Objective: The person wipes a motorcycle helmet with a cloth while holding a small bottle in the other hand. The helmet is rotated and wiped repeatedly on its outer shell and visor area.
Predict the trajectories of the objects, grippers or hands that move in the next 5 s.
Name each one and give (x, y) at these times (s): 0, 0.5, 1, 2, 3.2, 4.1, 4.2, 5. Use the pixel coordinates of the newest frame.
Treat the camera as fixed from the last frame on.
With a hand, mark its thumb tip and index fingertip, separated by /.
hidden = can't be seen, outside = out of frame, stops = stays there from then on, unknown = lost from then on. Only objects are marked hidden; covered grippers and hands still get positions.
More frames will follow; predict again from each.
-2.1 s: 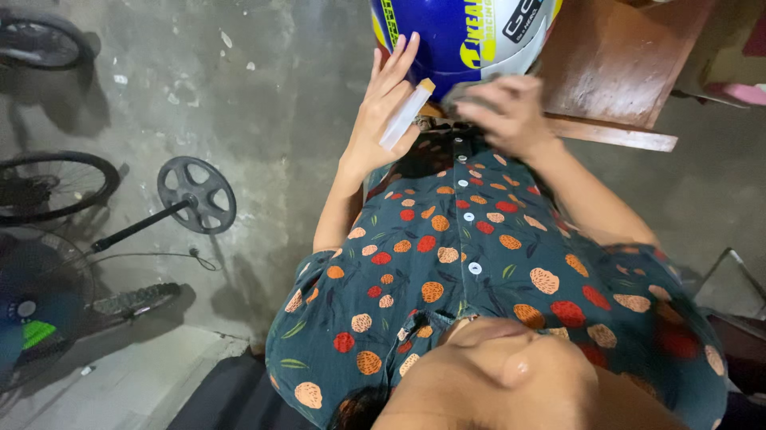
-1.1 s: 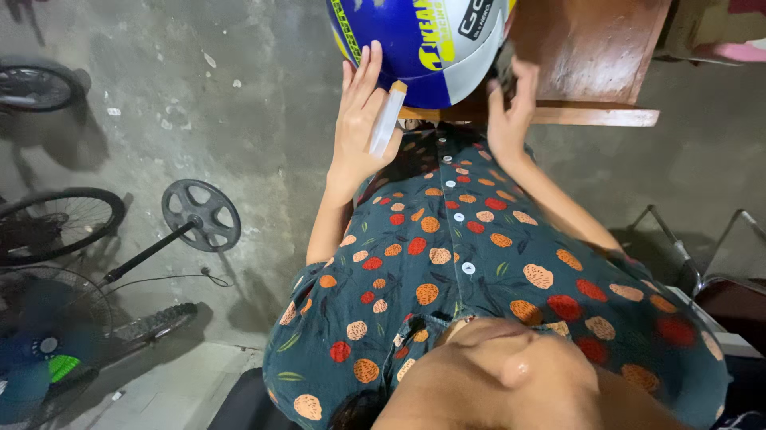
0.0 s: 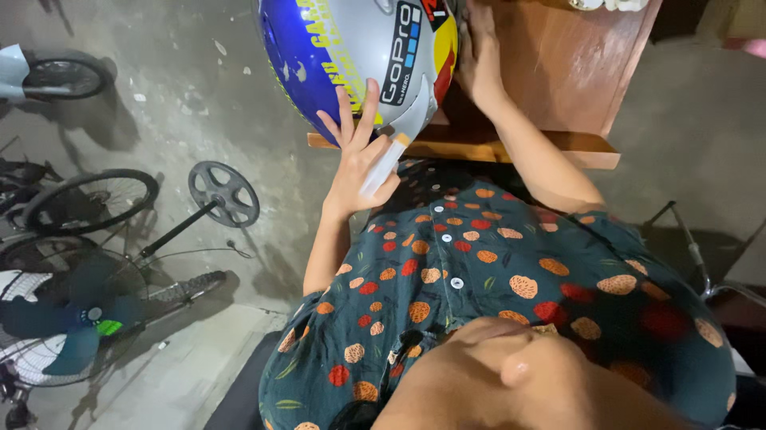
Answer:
blue and silver motorcycle helmet with clear visor: (357, 55) (364, 62) (345, 105) (263, 90) (326, 103) (310, 109) (301, 107) (317, 106)
gray cloth: (464, 38) (456, 60) (431, 124) (321, 136) (389, 151) (351, 113) (307, 106) (337, 135)
small spray bottle with white head and yellow nozzle: (384, 166) (399, 162) (363, 193) (121, 170) (142, 170) (203, 215) (206, 213) (195, 184)
left hand: (391, 169)/(387, 155) (399, 164)/(395, 148) (390, 164)/(390, 149) (241, 126)/(248, 107) (246, 120)/(248, 108) (296, 166)/(299, 149) (294, 164)/(300, 147) (282, 139)/(307, 117)
right hand: (465, 32)/outside (465, 75)/(468, 35) (435, 128)/(451, 87) (364, 122)/(374, 111) (425, 126)/(427, 127) (422, 99)/(413, 53) (384, 89)/(366, 42) (393, 114)/(381, 100)

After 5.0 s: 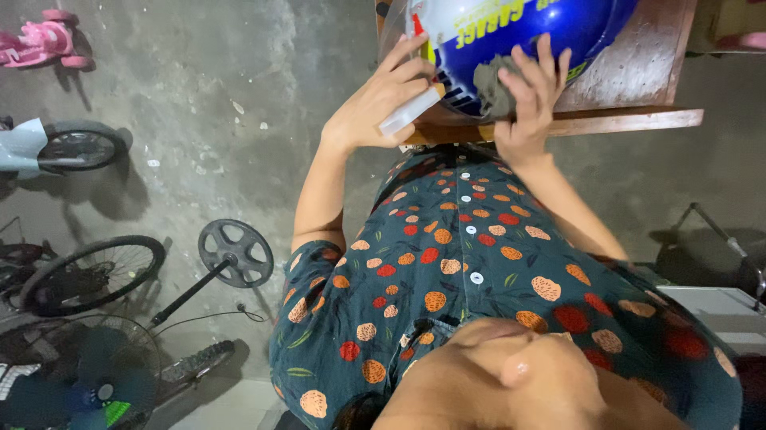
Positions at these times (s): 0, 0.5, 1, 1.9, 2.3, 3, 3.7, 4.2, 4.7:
blue and silver motorcycle helmet with clear visor: (503, 42) (488, 42) (474, 38) (468, 13) (468, 13) (468, 13) (460, 38) (422, 21) (433, 22)
gray cloth: (496, 86) (511, 82) (523, 54) (609, 34) (587, 46) (596, 55) stops
small spray bottle with white head and yellow nozzle: (412, 110) (437, 130) (454, 130) (577, 42) (560, 47) (586, 34) stops
left hand: (408, 119)/(435, 94) (438, 134)/(455, 111) (453, 134)/(472, 107) (579, 49)/(577, 32) (566, 53)/(560, 39) (536, 122)/(537, 65) (399, 82)/outside (389, 68)/outside (375, 62)/(333, 18)
right hand: (504, 93)/(504, 72) (512, 85)/(522, 65) (533, 66)/(532, 41) (606, 62)/(618, 22) (583, 68)/(590, 43) (608, 63)/(627, 31) (439, 118)/(482, 50) (435, 92)/(480, 18) (438, 91)/(490, 20)

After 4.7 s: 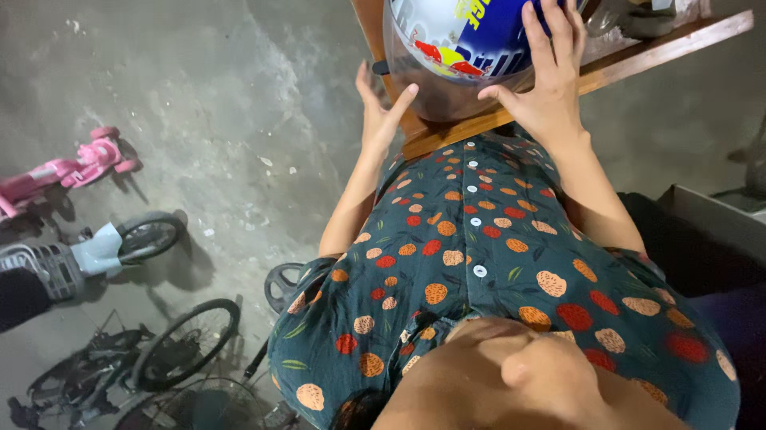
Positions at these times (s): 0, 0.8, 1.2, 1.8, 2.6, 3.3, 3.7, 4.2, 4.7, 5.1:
blue and silver motorcycle helmet with clear visor: (473, 33) (484, 23) (478, 23) (493, 21) (547, 65) stops
gray cloth: (646, 21) (646, 21) (646, 21) hidden hidden (644, 27) (690, 1) outside (522, 63) (520, 162)
small spray bottle with white head and yellow nozzle: (606, 17) (606, 17) (606, 17) (606, 17) (606, 17) (606, 17) (634, 10) (621, 108) (459, 175) (436, 173)
left hand: (414, 86)/(366, 58) (409, 104)/(398, 85) (425, 130)/(430, 109) (431, 107)/(404, 67) (457, 103)/(396, 56) (649, 57)/(603, 7) (629, 33)/(613, 5) (615, 125)/(604, 94) (485, 161)/(464, 158) (456, 159)/(448, 151)
right hand: (485, 96)/(530, 15) (510, 78)/outside (530, 49)/outside (549, 39)/outside (511, 99)/(574, 29) (608, 58)/(602, 39) (665, 29)/(685, 7) (710, 16)/outside (522, 87)/(513, 66) (543, 160)/(525, 161)

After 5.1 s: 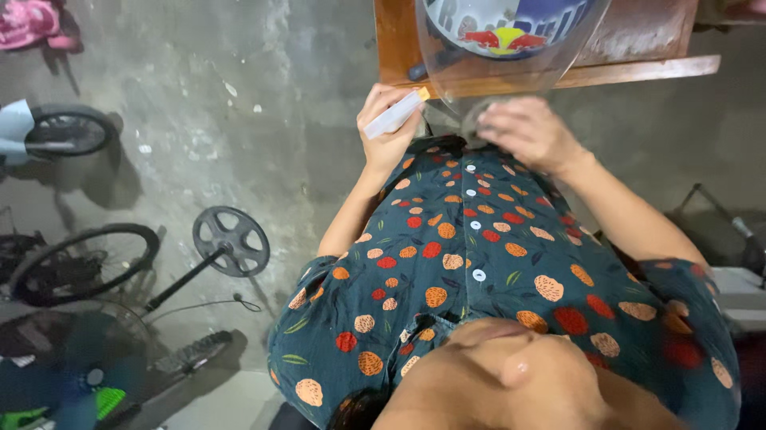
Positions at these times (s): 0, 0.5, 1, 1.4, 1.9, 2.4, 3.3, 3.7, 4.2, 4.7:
blue and silver motorcycle helmet with clear visor: (509, 19) (509, 19) (509, 19) (509, 19) (509, 19) (509, 19) (509, 19) (487, 13) (498, 14) (494, 19)
gray cloth: (481, 119) (460, 115) (461, 24) (460, 68) (489, 124) (470, 88) (502, 96) (493, 88) (529, 63) (527, 56)
small spray bottle with white head and yellow nozzle: (396, 112) (391, 113) (397, 116) (403, 113) (404, 112) (405, 110) (422, 105) (436, 108) (437, 112) (430, 125)
left hand: (420, 105)/(413, 93) (417, 108)/(406, 102) (423, 109)/(412, 105) (427, 107)/(418, 100) (430, 106)/(419, 100) (430, 106)/(420, 99) (441, 100)/(430, 94) (451, 103)/(425, 59) (450, 106)/(423, 62) (443, 121)/(415, 80)
right hand: (502, 128)/(486, 126) (475, 134)/(459, 117) (477, 74)/(464, 46) (487, 102)/(468, 78) (502, 147)/(494, 131) (502, 108)/(477, 100) (525, 98)/(516, 94) (511, 104)/(497, 95) (539, 59)/(548, 25) (543, 28)/outside

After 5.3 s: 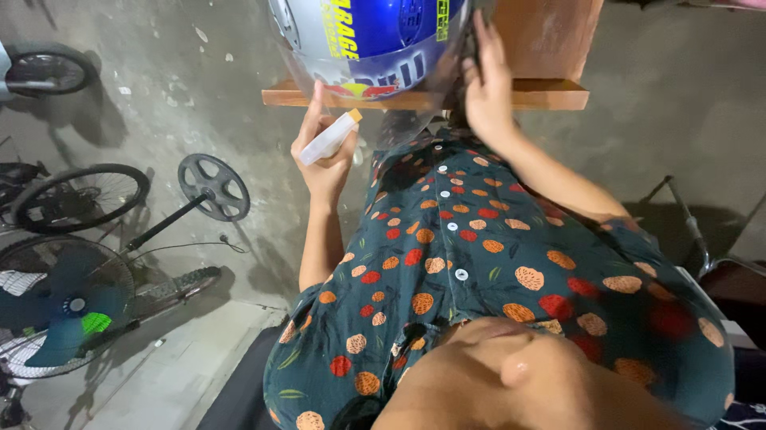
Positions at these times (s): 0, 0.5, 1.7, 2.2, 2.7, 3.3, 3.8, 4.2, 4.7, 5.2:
blue and silver motorcycle helmet with clear visor: (366, 43) (371, 42) (306, 102) stops
gray cloth: (467, 60) (483, 47) (436, 70) (387, 131) (363, 129) (355, 102) (367, 119) (377, 133) (365, 113) (371, 52)
small spray bottle with white head and yellow nozzle: (330, 137) (334, 131) (333, 127) (285, 122) (279, 125) (279, 118) (279, 113) (274, 116) (273, 108) (278, 96)
left hand: (352, 131)/(315, 86) (357, 122)/(320, 78) (354, 120)/(330, 72) (308, 112)/(295, 96) (302, 120)/(294, 112) (302, 111)/(295, 102) (299, 107)/(288, 98) (296, 109)/(285, 99) (296, 108)/(282, 95) (298, 94)/(286, 82)
right hand: (476, 66)/(486, 18) (484, 72)/(502, 27) (463, 81)/(441, 63) (399, 148)/(375, 139) (377, 152)/(358, 134) (387, 133)/(366, 107) unknown

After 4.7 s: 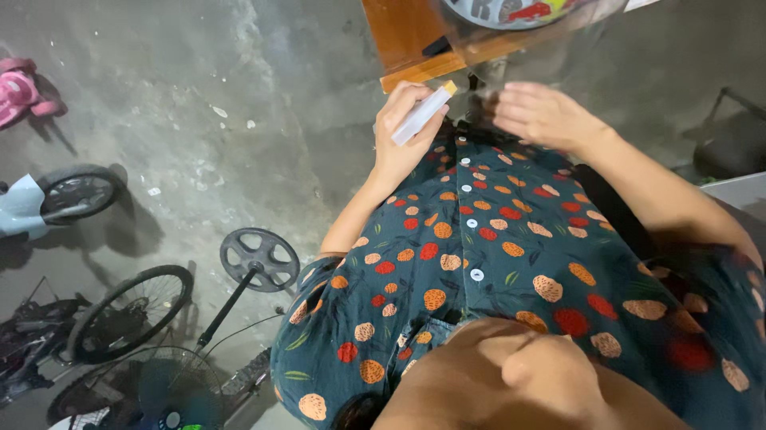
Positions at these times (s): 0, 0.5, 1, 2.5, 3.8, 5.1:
blue and silver motorcycle helmet with clear visor: (521, 10) (521, 10) (521, 10) outside outside outside
gray cloth: (486, 107) (480, 51) (504, 15) (514, 37) (520, 58) (522, 44)
small spray bottle with white head and yellow nozzle: (423, 113) (423, 103) (436, 96) (467, 78) (463, 90) (452, 87)
left hand: (444, 108)/(433, 97) (441, 96)/(431, 87) (450, 88)/(442, 81) (479, 72)/(474, 65) (481, 89)/(467, 74) (468, 77)/(461, 70)
right hand: (513, 122)/(493, 111) (512, 68)/(492, 62) (536, 43)/(524, 35) (520, 48)/(529, 43) (534, 76)/(541, 71) (562, 74)/(560, 68)

